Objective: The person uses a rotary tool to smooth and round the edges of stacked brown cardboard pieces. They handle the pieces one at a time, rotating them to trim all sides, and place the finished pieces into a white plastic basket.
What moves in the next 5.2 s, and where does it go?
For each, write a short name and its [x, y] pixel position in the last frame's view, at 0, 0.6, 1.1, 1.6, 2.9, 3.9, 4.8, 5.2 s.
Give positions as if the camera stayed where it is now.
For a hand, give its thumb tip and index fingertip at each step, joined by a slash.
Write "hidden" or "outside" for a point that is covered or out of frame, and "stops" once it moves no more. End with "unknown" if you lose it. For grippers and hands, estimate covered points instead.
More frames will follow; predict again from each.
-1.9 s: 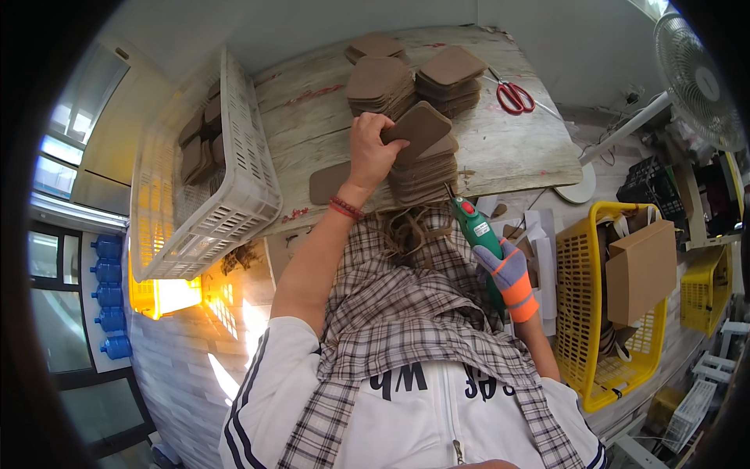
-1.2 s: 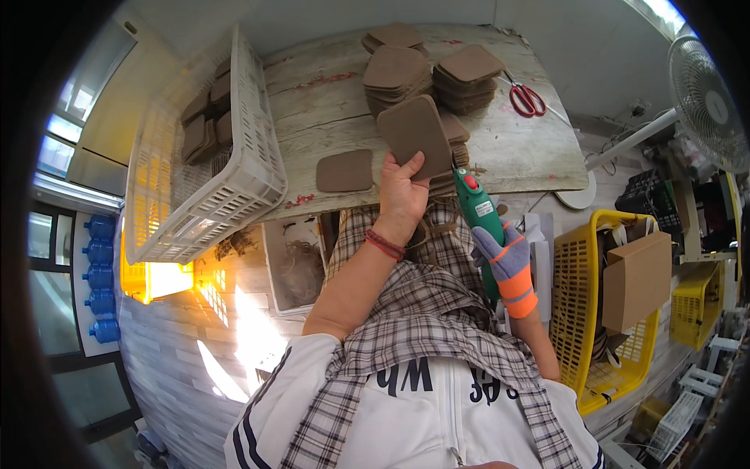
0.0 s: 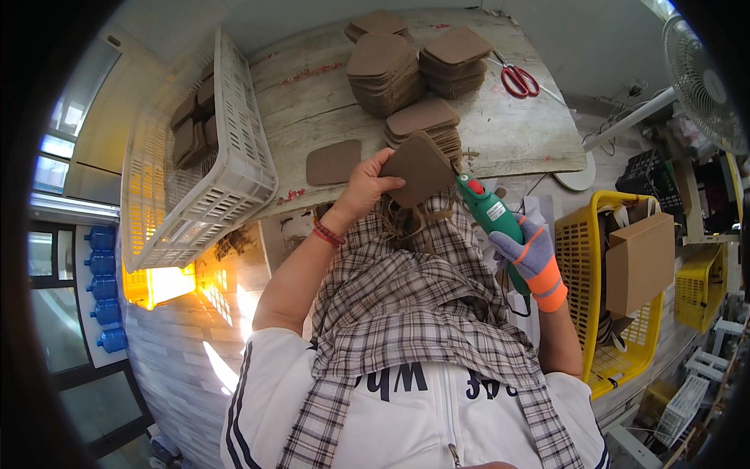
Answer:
green electric cutting tool: [492, 215] [477, 216] [463, 225] [454, 228] [479, 224] [481, 206] [491, 189] [503, 192]
brown rounded cardboard piece: [417, 170] [408, 200] [387, 198] [398, 221] [328, 161] stops
brown rounded cardboard piece: [422, 116] [422, 116] [422, 116] [422, 116] [422, 118] [407, 116] [431, 136] [436, 155]
left hand: [403, 181]/[410, 158] [394, 201]/[399, 182] [381, 183]/[380, 173] [400, 209]/[400, 199] [405, 125]/[384, 116] [399, 136]/[393, 122] [440, 156]/[433, 138] [433, 176]/[431, 154]
right hand: [492, 235]/[496, 225] [475, 238]/[480, 228] [469, 248]/[472, 238] [458, 250]/[463, 239] [479, 246]/[484, 243] [477, 228]/[481, 224] [484, 210]/[488, 202] [501, 213]/[503, 208]

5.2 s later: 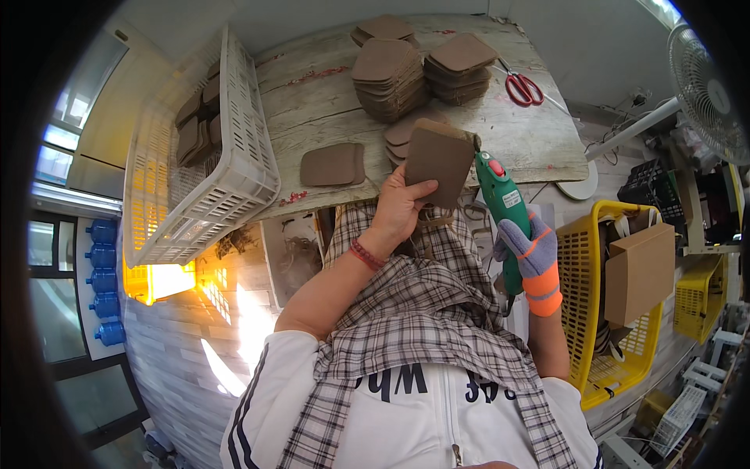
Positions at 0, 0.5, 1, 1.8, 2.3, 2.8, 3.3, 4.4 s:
green electric cutting tool: [504, 200] [486, 223] [481, 223] [462, 233] [474, 222] [482, 231] [481, 231] [486, 218]
brown rounded cardboard piece: [438, 163] [417, 189] [402, 197] [406, 219] [325, 166] stops
brown rounded cardboard piece: [404, 129] [404, 129] [404, 129] [404, 129] [404, 129] [417, 125] [422, 125] [406, 135]
left hand: [435, 183]/[434, 161] [405, 199]/[416, 172] [388, 192]/[387, 178] [406, 208]/[408, 198] [309, 156]/[307, 147] [396, 126]/[369, 120] [390, 122]/[386, 122] [406, 154]/[401, 137]
right hand: [502, 222]/[503, 217] [486, 247]/[490, 232] [481, 247]/[484, 239] [465, 257]/[469, 244] [476, 243]/[479, 237] [481, 250]/[484, 247] [480, 250]/[482, 247] [481, 242]/[486, 231]

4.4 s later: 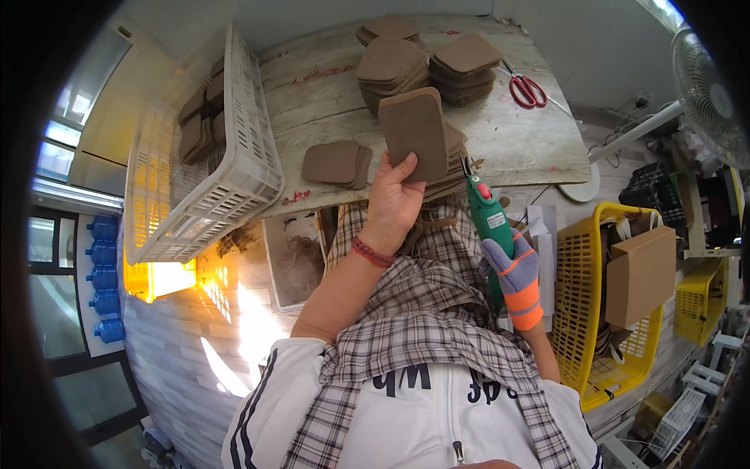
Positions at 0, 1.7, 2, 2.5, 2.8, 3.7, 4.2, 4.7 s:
green electric cutting tool: [490, 219] [486, 231] [481, 224] [475, 237] [468, 240] [476, 230] [481, 234] [483, 209]
brown rounded cardboard piece: [414, 135] [419, 192] [423, 204] [397, 202] [398, 208] [327, 161] stops
brown rounded cardboard piece: hidden [427, 141] [427, 141] [427, 141] [427, 141] [427, 141] [434, 140] [407, 113]
left hand: [411, 154]/[406, 137] [402, 198]/[412, 178] [407, 210]/[418, 191] [386, 191]/[385, 178] [392, 196]/[391, 185] [313, 147]/[304, 134] [421, 157]/[402, 132] [406, 130]/[398, 120]
right hand: [484, 243]/[490, 232] [485, 257]/[490, 241] [482, 249]/[487, 238] [479, 260]/[481, 252] [472, 262]/[475, 253] [477, 250]/[480, 245] [480, 254]/[484, 249] [478, 231]/[484, 225]

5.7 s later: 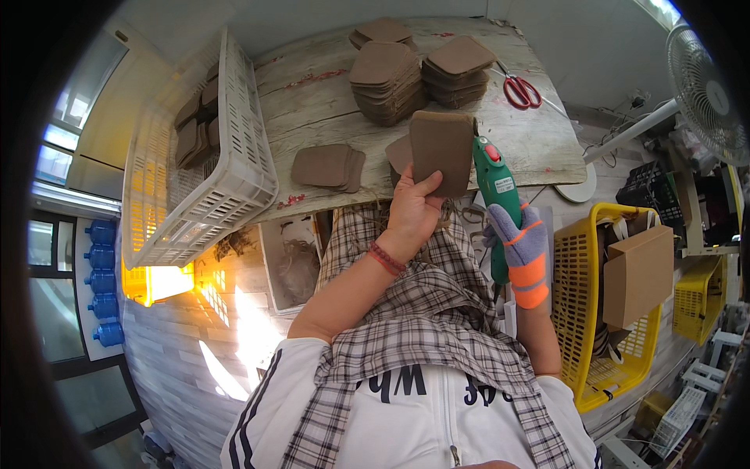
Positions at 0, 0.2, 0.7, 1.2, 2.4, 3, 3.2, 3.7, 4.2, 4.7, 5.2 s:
green electric cutting tool: [498, 186] [501, 199] [480, 216] [472, 229] [473, 229] [476, 237] [475, 232] [477, 200] [480, 189] [499, 190] [483, 218]
brown rounded cardboard piece: [442, 152] [432, 155] [413, 191] [388, 197] [330, 181] [321, 171] stops
brown rounded cardboard piece: [400, 154] [400, 154] [400, 154] [400, 154] [400, 154] [426, 150] [421, 141] [400, 113] [424, 128] [437, 153] [417, 183]
left hand: [438, 173]/[433, 151] [420, 173]/[416, 150] [399, 197]/[407, 176] [377, 183]/[375, 170] [321, 169]/[318, 156] [414, 163]/[398, 139] [410, 151]/[394, 136] [402, 130]/[397, 119] [429, 147]/[422, 134] [430, 171]/[426, 149] [406, 190]/[409, 169]
right hand: [490, 210]/[493, 204] [496, 221]/[499, 215] [478, 241]/[483, 228] [475, 254]/[477, 244] [472, 249]/[476, 243] [474, 256]/[479, 252] [474, 251]/[479, 247] [469, 221]/[475, 214] [472, 210]/[479, 202] [493, 214]/[497, 210] [481, 241]/[487, 230]

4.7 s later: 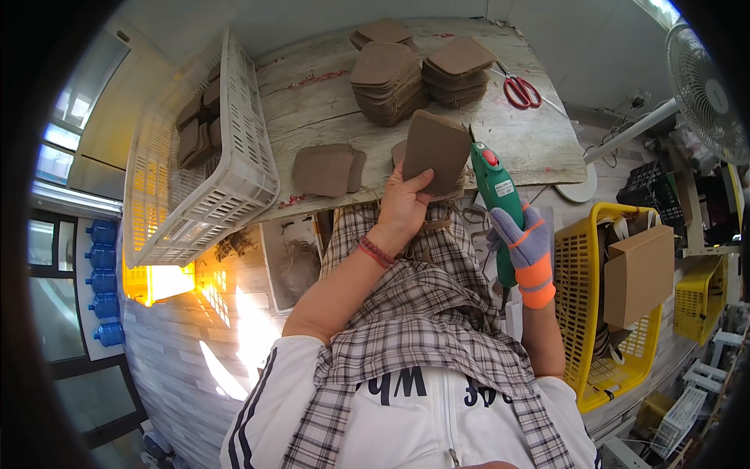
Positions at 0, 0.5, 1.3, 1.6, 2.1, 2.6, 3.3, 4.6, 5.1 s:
green electric cutting tool: [498, 190] [483, 218] [473, 233] [465, 237] [443, 225] [473, 234] [476, 223] [496, 200] [483, 221]
brown rounded cardboard piece: [436, 152] [417, 183] [391, 199] [398, 212] [396, 233] [322, 166] stops
brown rounded cardboard piece: hidden [424, 153] [424, 153] [424, 153] [424, 153] [424, 153] [397, 130] [434, 170] [419, 191]
left hand: [430, 171]/[425, 149] [405, 190]/[409, 169] [381, 182]/[382, 174] [391, 195]/[394, 187] [395, 212]/[402, 198] [357, 151]/[345, 126] [394, 141]/[383, 133] [426, 184]/[425, 162] [405, 199]/[413, 175]
right hand: [492, 213]/[496, 210] [481, 240]/[487, 229] [477, 257]/[481, 247] [470, 259]/[476, 249] [444, 248]/[449, 235] [472, 254]/[479, 245] [472, 243]/[480, 239] [493, 222]/[496, 217] [482, 245]/[490, 229]

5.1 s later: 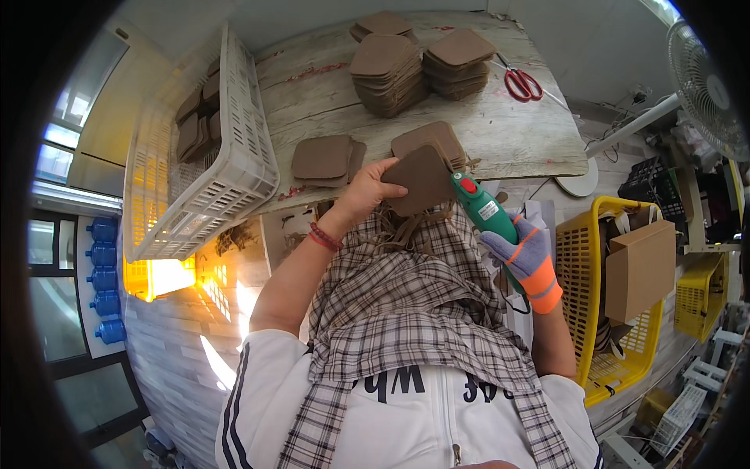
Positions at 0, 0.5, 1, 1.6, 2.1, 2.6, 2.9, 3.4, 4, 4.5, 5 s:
green electric cutting tool: [484, 212] [476, 214] [468, 224] [448, 216] [461, 230] [453, 226] [450, 217] [452, 227] [445, 222] [440, 219] [475, 217]
brown rounded cardboard piece: [418, 181] [402, 192] [397, 199] [406, 224] [385, 203] [396, 218] [400, 220] [392, 217] [387, 218] [392, 224] [328, 159]
left hand: [405, 190]/[412, 166] [389, 188]/[389, 174] [391, 187]/[390, 174] [400, 210]/[408, 176] [378, 189]/[377, 162] [395, 208]/[400, 179] [394, 208]/[402, 171] [389, 203]/[397, 165] [385, 203]/[394, 161] [390, 208]/[401, 163] [323, 146]/[312, 123]
right hand: [483, 236]/[490, 221] [478, 237]/[481, 230] [471, 248]/[476, 238] [451, 238]/[458, 227] [465, 252]/[473, 238] [456, 247]/[461, 235] [451, 240]/[459, 227] [454, 248]/[461, 238] [445, 243]/[453, 232] [442, 240]/[449, 229] [474, 240]/[480, 234]

